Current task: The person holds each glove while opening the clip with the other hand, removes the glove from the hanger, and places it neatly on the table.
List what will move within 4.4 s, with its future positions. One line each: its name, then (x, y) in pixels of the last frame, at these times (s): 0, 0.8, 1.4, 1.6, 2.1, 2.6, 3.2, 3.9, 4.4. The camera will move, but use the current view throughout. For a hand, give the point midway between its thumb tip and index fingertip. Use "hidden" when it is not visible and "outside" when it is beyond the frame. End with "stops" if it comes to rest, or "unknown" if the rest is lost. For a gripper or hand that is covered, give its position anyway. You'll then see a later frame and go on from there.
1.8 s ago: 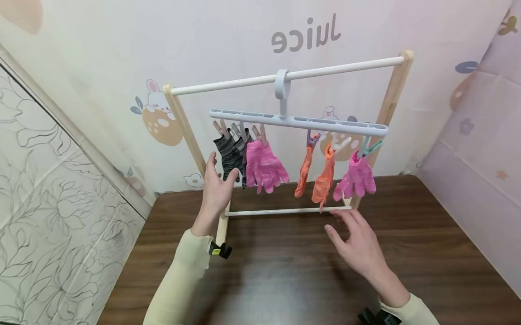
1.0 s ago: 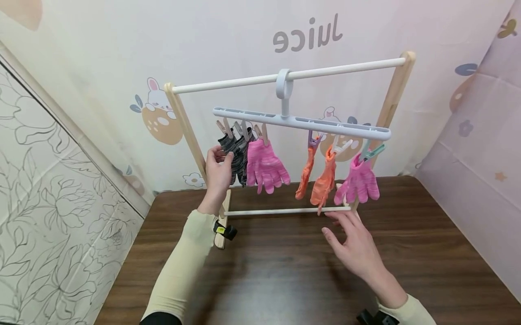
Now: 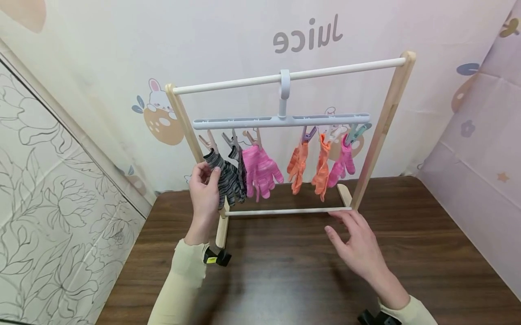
dark striped glove: (225, 177) (232, 197) (234, 204) (235, 206) (240, 210) (245, 212) (251, 216) (256, 218) (257, 220)
left hand: (222, 167) (227, 186) (233, 196) (235, 198) (240, 203) (245, 205) (254, 208) (259, 207) (260, 209)
right hand: (337, 222) (335, 212) (325, 205) (322, 203) (312, 201) (299, 198) (291, 195) (271, 188) (261, 183)

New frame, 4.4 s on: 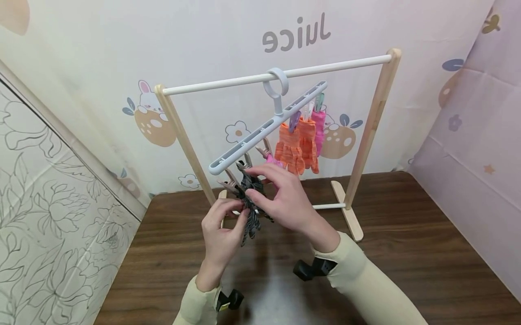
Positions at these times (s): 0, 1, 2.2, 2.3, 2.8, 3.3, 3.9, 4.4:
dark striped glove: (251, 218) (250, 222) (249, 229) (249, 229) (246, 225) (242, 223) stops
left hand: (253, 207) (254, 210) (254, 212) (254, 212) (247, 214) (242, 214) stops
right hand: (254, 182) (241, 183) (235, 183) (235, 183) stops

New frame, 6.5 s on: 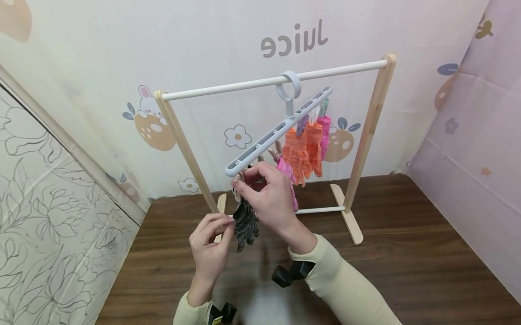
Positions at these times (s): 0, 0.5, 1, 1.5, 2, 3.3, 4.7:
dark striped glove: (245, 226) (244, 233) (240, 234) (235, 236) (231, 240) (227, 248) (225, 256)
left hand: (240, 224) (240, 227) (237, 227) (231, 228) (227, 229) (225, 233) (221, 239)
right hand: (244, 179) (247, 177) (247, 179) (245, 181) (243, 184) (246, 190) (246, 188)

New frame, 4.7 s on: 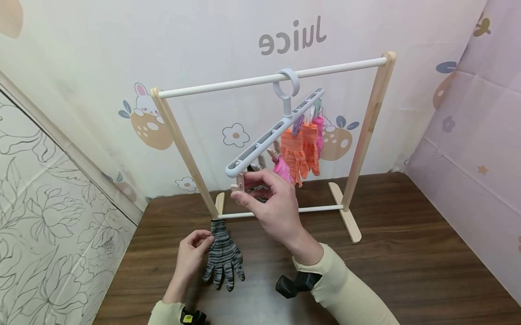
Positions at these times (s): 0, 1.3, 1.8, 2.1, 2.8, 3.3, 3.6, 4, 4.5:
dusty pink clip: (239, 183) (241, 182) (240, 182) (240, 181) (241, 181) (235, 183) (211, 151) stops
left hand: (219, 238) (220, 244) (219, 244) (219, 244) (216, 240) (216, 238) (218, 236) (221, 233) (224, 228)
right hand: (244, 187) (247, 185) (247, 185) (246, 184) (247, 184) (248, 183) (250, 182) (254, 183) (262, 185)

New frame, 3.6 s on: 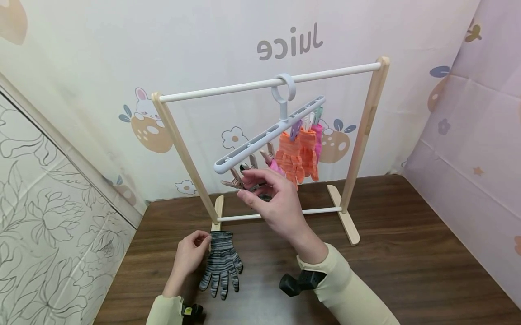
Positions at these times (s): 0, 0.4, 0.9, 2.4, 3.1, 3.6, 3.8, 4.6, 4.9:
dark striped glove: (256, 189) (256, 189) (256, 189) (256, 189) (256, 189) (256, 189) (240, 176) (242, 179) (241, 180)
left hand: (217, 238) (220, 235) (223, 230) (233, 210) (244, 194) (250, 185) (251, 181) (248, 180) (246, 184)
right hand: (249, 184) (252, 185) (260, 187) (281, 200) (281, 206) (282, 207) (283, 209) (291, 210) (292, 207)

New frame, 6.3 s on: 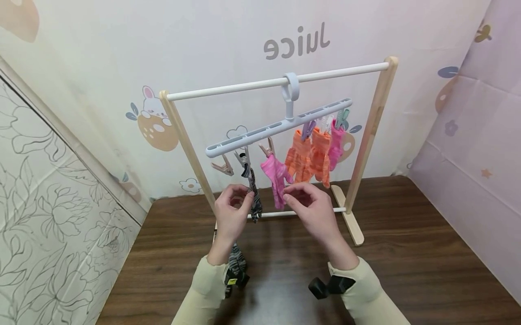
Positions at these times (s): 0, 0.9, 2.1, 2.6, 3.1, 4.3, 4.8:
dark striped glove: (254, 191) (256, 196) (258, 198) (260, 199) (264, 204) (268, 210) (264, 209)
left hand: (257, 192) (261, 198) (265, 200) (267, 201) (270, 202) stops
right hand: (293, 194) (284, 182) (266, 168) (264, 163) (258, 161) stops

